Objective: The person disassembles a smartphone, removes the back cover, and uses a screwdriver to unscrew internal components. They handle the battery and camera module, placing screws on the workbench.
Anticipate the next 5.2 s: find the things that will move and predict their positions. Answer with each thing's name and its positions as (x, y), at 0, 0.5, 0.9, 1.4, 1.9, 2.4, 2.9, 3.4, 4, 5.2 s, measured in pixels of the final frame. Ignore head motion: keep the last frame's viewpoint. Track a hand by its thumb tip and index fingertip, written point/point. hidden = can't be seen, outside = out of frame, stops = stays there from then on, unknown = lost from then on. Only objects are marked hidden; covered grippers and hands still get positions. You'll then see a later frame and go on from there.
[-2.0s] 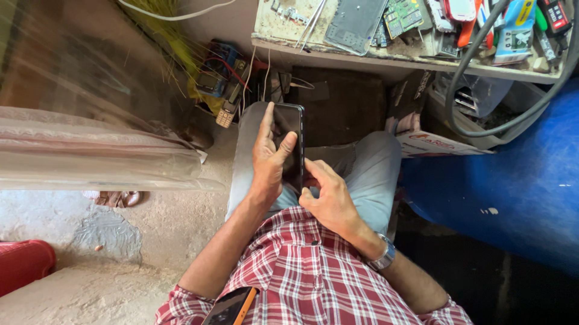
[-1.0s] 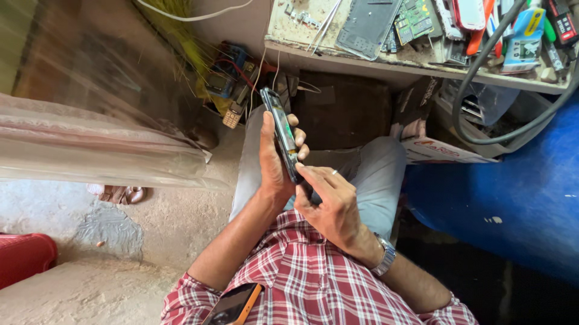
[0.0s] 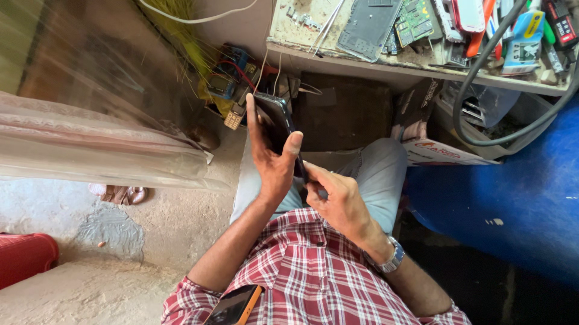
smartphone with exposed battery: (279, 135) (285, 137) (280, 140) (278, 138) (283, 131) (286, 134) (292, 140) (291, 139) (289, 148) (289, 154)
black phone rim frame: hidden hidden hidden (278, 138) (283, 131) (286, 134) (293, 141) (299, 145) (389, 36) outside
left hand: (301, 134)/(248, 98) (309, 142)/(254, 102) (282, 126)/(249, 98) (250, 121)/(291, 104) (244, 113)/(286, 84) (244, 118)/(297, 89) (252, 125)/(312, 104) (251, 120)/(303, 101) (253, 125)/(298, 106) (277, 136)/(295, 123)
right hand: (309, 185)/(303, 160) (313, 188)/(309, 167) (313, 184)/(308, 164) (314, 182)/(318, 159) (319, 174)/(316, 165) (319, 173)/(318, 167) (320, 178)/(319, 175) (321, 186)/(323, 184) (415, 87)/(418, 80) (415, 36)/(428, 27)

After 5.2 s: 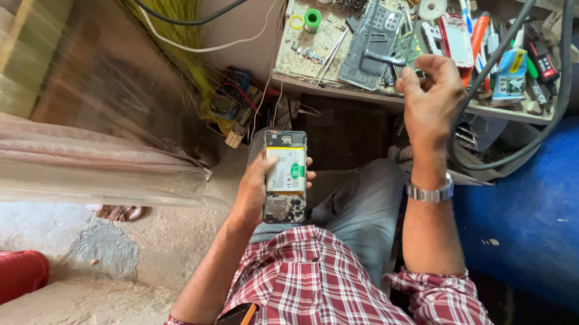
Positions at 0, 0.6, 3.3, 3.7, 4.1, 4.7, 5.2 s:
smartphone with exposed battery: (285, 176) (299, 165) hidden (269, 181) (254, 209) (251, 208) (241, 203)
black phone rim frame: (391, 22) (375, 38) stops
left hand: (274, 158)/(292, 145) (261, 154)/(285, 138) unknown
right hand: (404, 67)/(416, 60) (331, 157)/(325, 148) unknown

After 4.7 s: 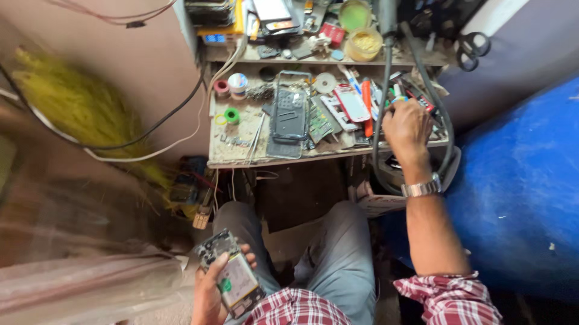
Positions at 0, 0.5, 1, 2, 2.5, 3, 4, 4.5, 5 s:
smartphone with exposed battery: (231, 274) (221, 271) (216, 265) (243, 248) (244, 249) (246, 248) (255, 246) (257, 243) (267, 247)
left hand: (225, 256)/(233, 245) (213, 253)/(224, 237) (198, 243)/(219, 232) (203, 224)/(245, 205) (207, 226)/(245, 204) (224, 229)/(254, 212) (234, 221)/(261, 210) (236, 219)/(265, 213) (245, 221)/(272, 213)
right hand: (387, 112)/(393, 110) (408, 101)/(418, 99) (370, 119)/(374, 124) (270, 241)/(271, 230) (262, 240)/(267, 230) (260, 241)/(269, 234) (267, 241)/(259, 224) (264, 238)/(261, 221) (274, 242)/(273, 229)

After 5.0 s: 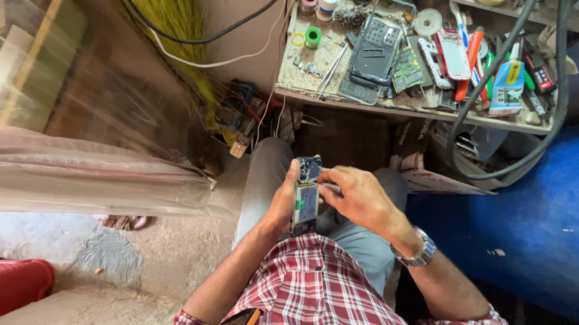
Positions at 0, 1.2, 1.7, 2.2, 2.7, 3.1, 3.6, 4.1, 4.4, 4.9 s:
smartphone with exposed battery: (306, 195) (287, 196) (287, 192) (292, 195) (289, 192) (290, 194) (290, 191) (291, 192) (289, 197) (285, 196)
small silver screwdriver: (329, 186) (379, 59) (325, 163) (299, 189) (302, 186) (301, 188) (308, 185) (309, 185) (320, 169) (395, 57)
left hand: (292, 163)/(319, 163) (263, 160)/(306, 168) (256, 153)/(310, 165) (263, 161)/(301, 166) (270, 166)/(303, 170) (275, 165)/(305, 171) (275, 163)/(304, 172) (274, 163)/(305, 172) (269, 163)/(306, 173) (263, 161)/(304, 169)
right hand: (320, 191)/(321, 178) (378, 61)/(380, 56) (326, 179)/(317, 148) (289, 194)/(290, 183) (292, 191)/(296, 188) (294, 195)/(299, 180) (299, 193)/(300, 169) (302, 193)/(303, 178) (317, 174)/(319, 162) (383, 57)/(385, 56)

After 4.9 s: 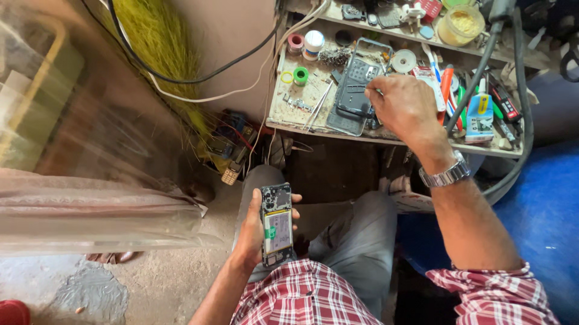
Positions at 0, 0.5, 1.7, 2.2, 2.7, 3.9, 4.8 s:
smartphone with exposed battery: (277, 224) (275, 224) (284, 231) (285, 232) (285, 232) (284, 234) (282, 229)
small silver screwdriver: (377, 91) hidden (323, 233) (323, 232) (323, 232) (300, 221) (295, 217)
left hand: (254, 190)/(295, 197) (252, 190)/(293, 196) (263, 198)/(304, 208) (263, 198)/(304, 208) (264, 198)/(304, 208) (262, 199)/(295, 192) (264, 197)/(291, 188)
right hand: (366, 91)/(368, 90) (360, 96)/(363, 93) (324, 237)/(321, 231) (321, 235)/(317, 228) (318, 235)/(315, 228) (288, 223)/(292, 212) (287, 223)/(287, 212)

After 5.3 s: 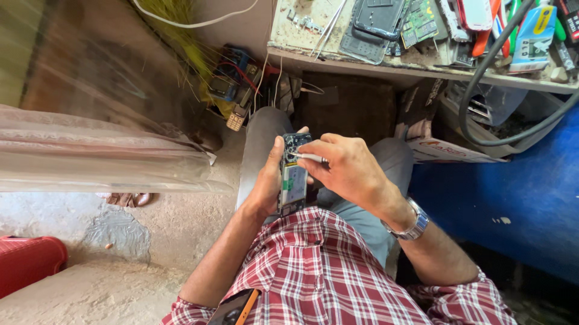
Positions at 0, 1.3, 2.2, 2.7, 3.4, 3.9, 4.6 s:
small silver screwdriver: (311, 157) (329, 153) (317, 151) (315, 150) (319, 148) (324, 147) (334, 142)
left hand: (275, 137)/(305, 131) (266, 135)/(305, 125) (269, 138)/(297, 126) (274, 138)/(299, 127) (267, 135)/(296, 123) (266, 136)/(298, 126) (259, 133)/(296, 125)
right hand: (300, 162)/(301, 150) (325, 156)/(326, 146) (310, 156)/(317, 151) (308, 155)/(325, 156) (312, 150)/(314, 138) (316, 152)/(317, 122) (327, 146)/(328, 133)

